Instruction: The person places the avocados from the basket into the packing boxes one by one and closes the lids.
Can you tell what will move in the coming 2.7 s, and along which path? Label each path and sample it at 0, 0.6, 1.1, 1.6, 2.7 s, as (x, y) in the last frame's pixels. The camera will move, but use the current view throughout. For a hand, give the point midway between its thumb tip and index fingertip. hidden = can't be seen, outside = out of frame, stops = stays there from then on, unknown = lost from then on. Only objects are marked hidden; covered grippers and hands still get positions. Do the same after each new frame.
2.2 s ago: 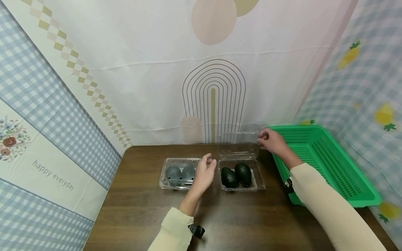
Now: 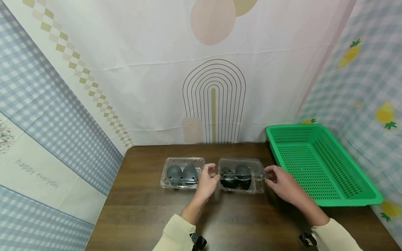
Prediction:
left hand: (220, 170) (219, 176) (221, 179) (221, 180) unknown

